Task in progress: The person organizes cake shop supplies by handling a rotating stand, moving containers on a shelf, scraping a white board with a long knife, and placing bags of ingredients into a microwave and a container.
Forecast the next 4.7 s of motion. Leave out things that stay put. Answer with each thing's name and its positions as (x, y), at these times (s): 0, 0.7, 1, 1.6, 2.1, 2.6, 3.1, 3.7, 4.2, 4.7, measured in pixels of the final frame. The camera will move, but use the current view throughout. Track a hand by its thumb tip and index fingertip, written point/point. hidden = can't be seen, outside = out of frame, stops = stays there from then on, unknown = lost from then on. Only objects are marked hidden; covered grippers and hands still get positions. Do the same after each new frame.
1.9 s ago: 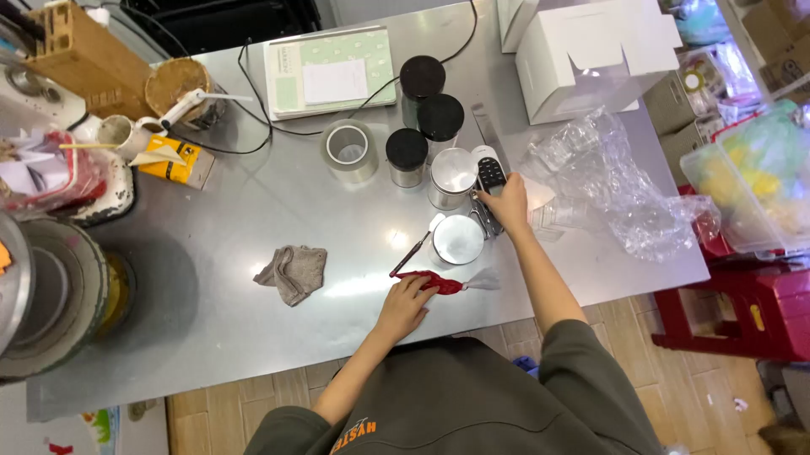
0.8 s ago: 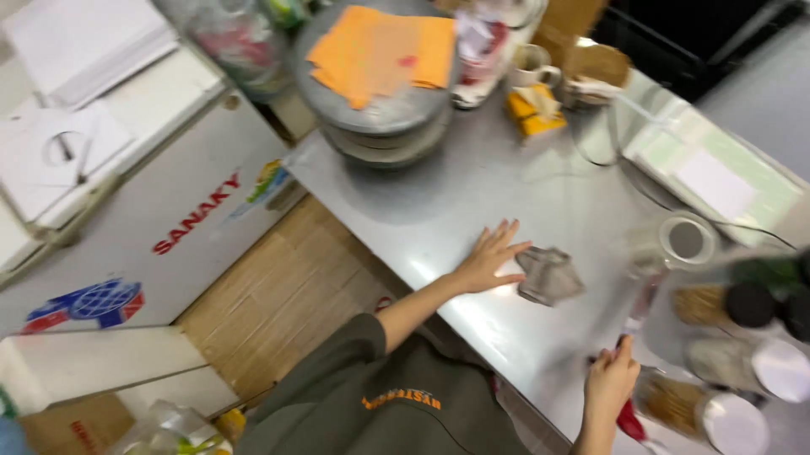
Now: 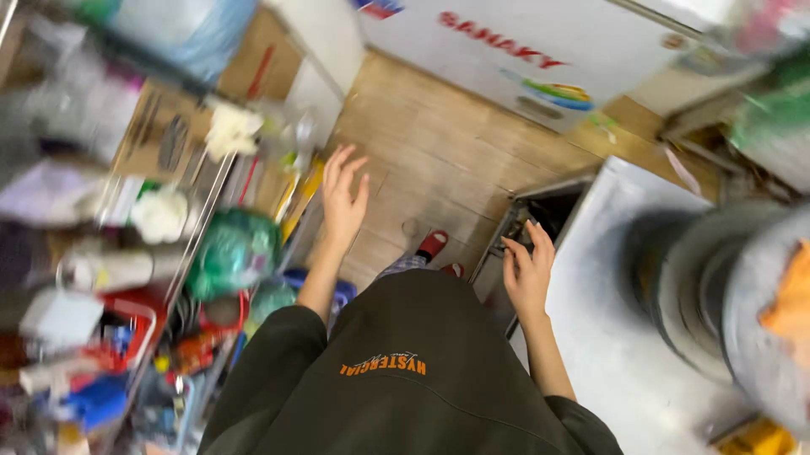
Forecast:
metal ring cutter: (413, 229) (413, 229) (391, 214) (350, 186) (354, 256) (414, 343) (366, 401) hidden hidden hidden
left hand: (364, 178)/(364, 162) (373, 205)/(375, 199) (376, 207)/(375, 206) (361, 181)/(352, 169) (342, 258)/(327, 259) (409, 367)/(406, 368) (355, 427)/(360, 431) (376, 445)/(384, 438) (412, 454)/(419, 446) (413, 449)/(417, 442)
right hand: (509, 253)/(507, 242) (424, 173)/(420, 168) (410, 112)/(407, 111) (362, 139)/(358, 141) (354, 242)/(348, 242) (398, 348)/(389, 349) (382, 313)/(381, 309) (401, 364)/(400, 362) (400, 342)/(402, 342) (368, 330)/(366, 330)

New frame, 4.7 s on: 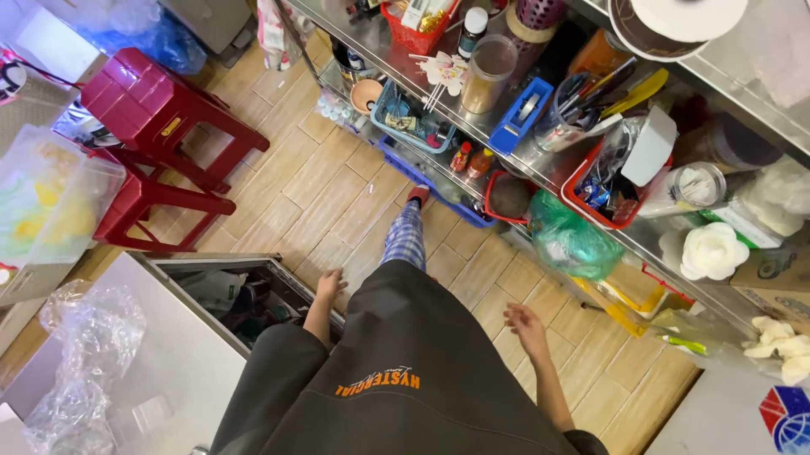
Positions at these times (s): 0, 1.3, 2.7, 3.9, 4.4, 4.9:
crumpled clear plastic wrap: (82, 360) (82, 360) (201, 343) (237, 426) stops
small clear plastic piece: (152, 415) (152, 415) (279, 354) (331, 434) (312, 416) (312, 416)
left hand: (345, 259)/(346, 260) (266, 359)/(264, 349) (286, 348)/(265, 377) outside outside outside
right hand: (509, 305)/(506, 296) (288, 299)/(253, 292) (171, 344)/(164, 346) outside outside outside

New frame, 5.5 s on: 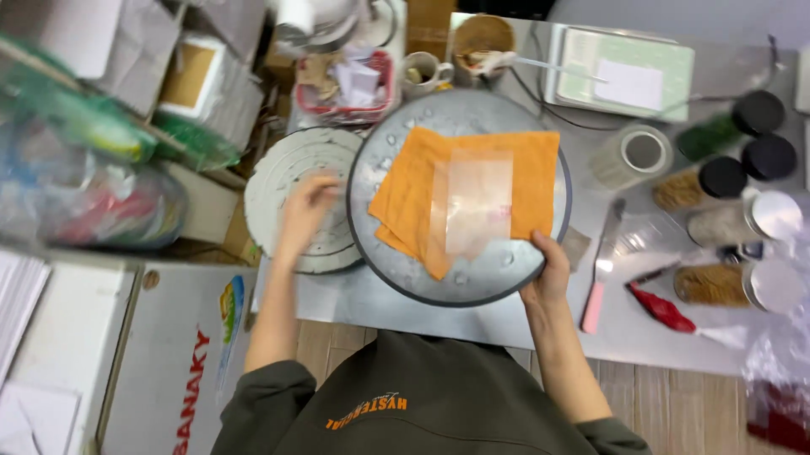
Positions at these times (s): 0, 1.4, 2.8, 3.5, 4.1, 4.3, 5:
gray metal rotating cake stand: (458, 197) (528, 204) hidden hidden hidden hidden hidden
worn white rotating cake stand: (310, 200) (484, 295) stops
orange cloth: (462, 196) (544, 201) hidden hidden hidden hidden hidden
translucent scraper with red mark: (473, 202) (556, 213) hidden hidden hidden hidden hidden
stack of white cake boards: (18, 303) (18, 303) (4, 398) outside outside outside (200, 114)
left hand: (331, 195)/(332, 186) (450, 217)/(432, 195) outside outside (39, 453)/outside outside (159, 188)/(146, 167)
right hand: (539, 230)/(526, 215) (606, 235)/(587, 215) (103, 356)/(132, 348) (39, 354)/(36, 309) (180, 328)/(167, 304) (144, 357)/(138, 328) (294, 155)/(328, 124)

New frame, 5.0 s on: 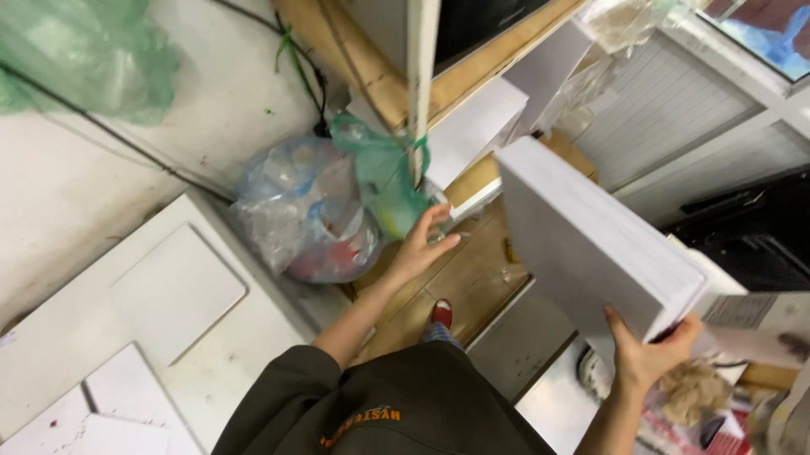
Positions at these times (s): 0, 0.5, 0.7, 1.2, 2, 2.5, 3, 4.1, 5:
gray metal rotating cake stand: hidden hidden hidden hidden hidden outside outside outside (348, 333)
orange cloth: hidden hidden hidden hidden hidden outside outside outside (342, 334)
translucent scraper with red mark: hidden hidden hidden hidden hidden outside outside outside (365, 318)
stack of white cake boards: (597, 246) (629, 115) (625, 115) (544, 94) hidden hidden hidden hidden hidden
white rounded square board: (177, 293) (177, 293) (177, 293) (177, 293) (177, 293) (177, 293) (177, 293) (177, 293) (227, 297)
left hand: (454, 240)/(445, 207) (419, 258)/(414, 248) (409, 273)/(404, 265) (414, 310)/(408, 303) (423, 348)/(426, 337) (418, 411)/(428, 400) outside outside (187, 308)/(170, 288)
right hand: (611, 308)/(668, 306) (623, 167)/(667, 165) (619, 164)/(662, 159) (514, 138)/(544, 131) (511, 318)/(507, 310) (528, 443)/(528, 427) outside outside (388, 337)/(388, 320)

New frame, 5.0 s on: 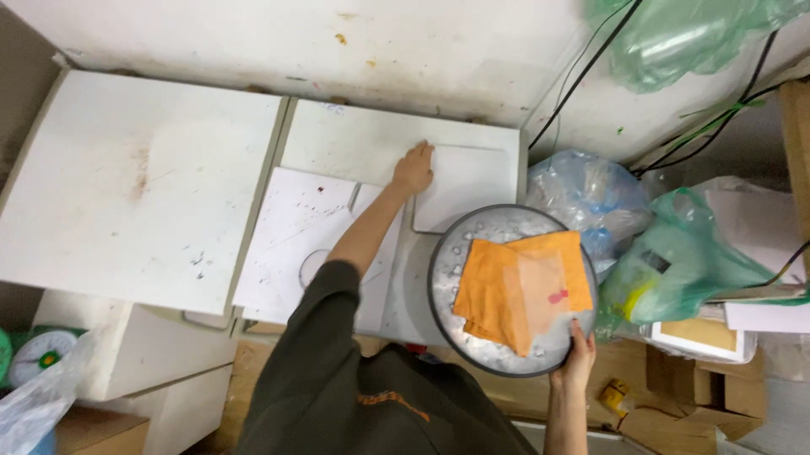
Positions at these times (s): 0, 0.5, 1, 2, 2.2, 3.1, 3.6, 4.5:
gray metal rotating cake stand: (513, 291) (506, 287) (477, 199) (552, 159) stops
orange cloth: (519, 288) (509, 291) (480, 195) (552, 160) stops
translucent scraper with red mark: (538, 293) (531, 293) (505, 195) (539, 184) (437, 246) outside outside outside
white rounded square board: (461, 185) (469, 178) (343, 172) (233, 368) outside hidden hidden hidden
left hand: (428, 168)/(431, 143) (449, 156)/(431, 162) (299, 186)/(287, 188) (220, 417)/(232, 398) outside unknown
right hand: (574, 326)/(577, 313) (572, 317)/(573, 306) (531, 230)/(535, 223) (529, 206)/(534, 186) (445, 268)/(438, 255) outside outside outside

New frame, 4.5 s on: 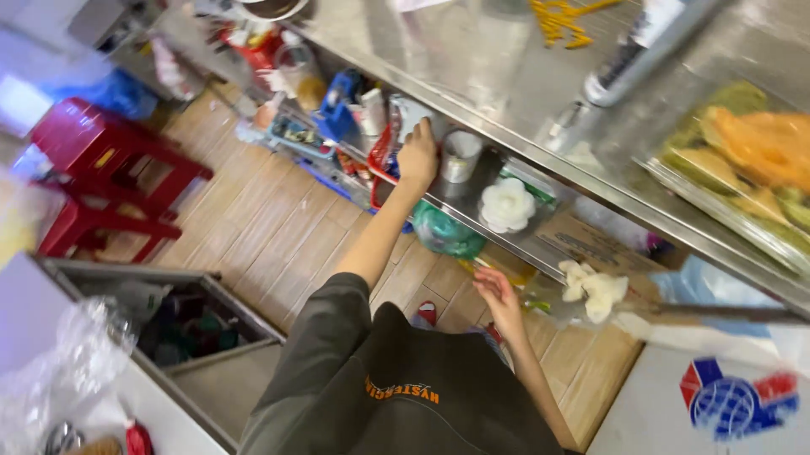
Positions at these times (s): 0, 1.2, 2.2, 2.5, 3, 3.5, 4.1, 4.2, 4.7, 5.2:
translucent scraper with red mark: (487, 278) (505, 238) hidden hidden hidden hidden hidden hidden hidden hidden
white plastic scraper: (410, 120) (402, 59) hidden hidden hidden hidden hidden hidden hidden hidden
left hand: (436, 140)/(425, 120) (388, 90)/(353, 75) outside outside outside outside outside outside outside outside
right hand: (481, 287)/(482, 270) (498, 242)/(500, 230) outside outside outside outside outside outside outside outside

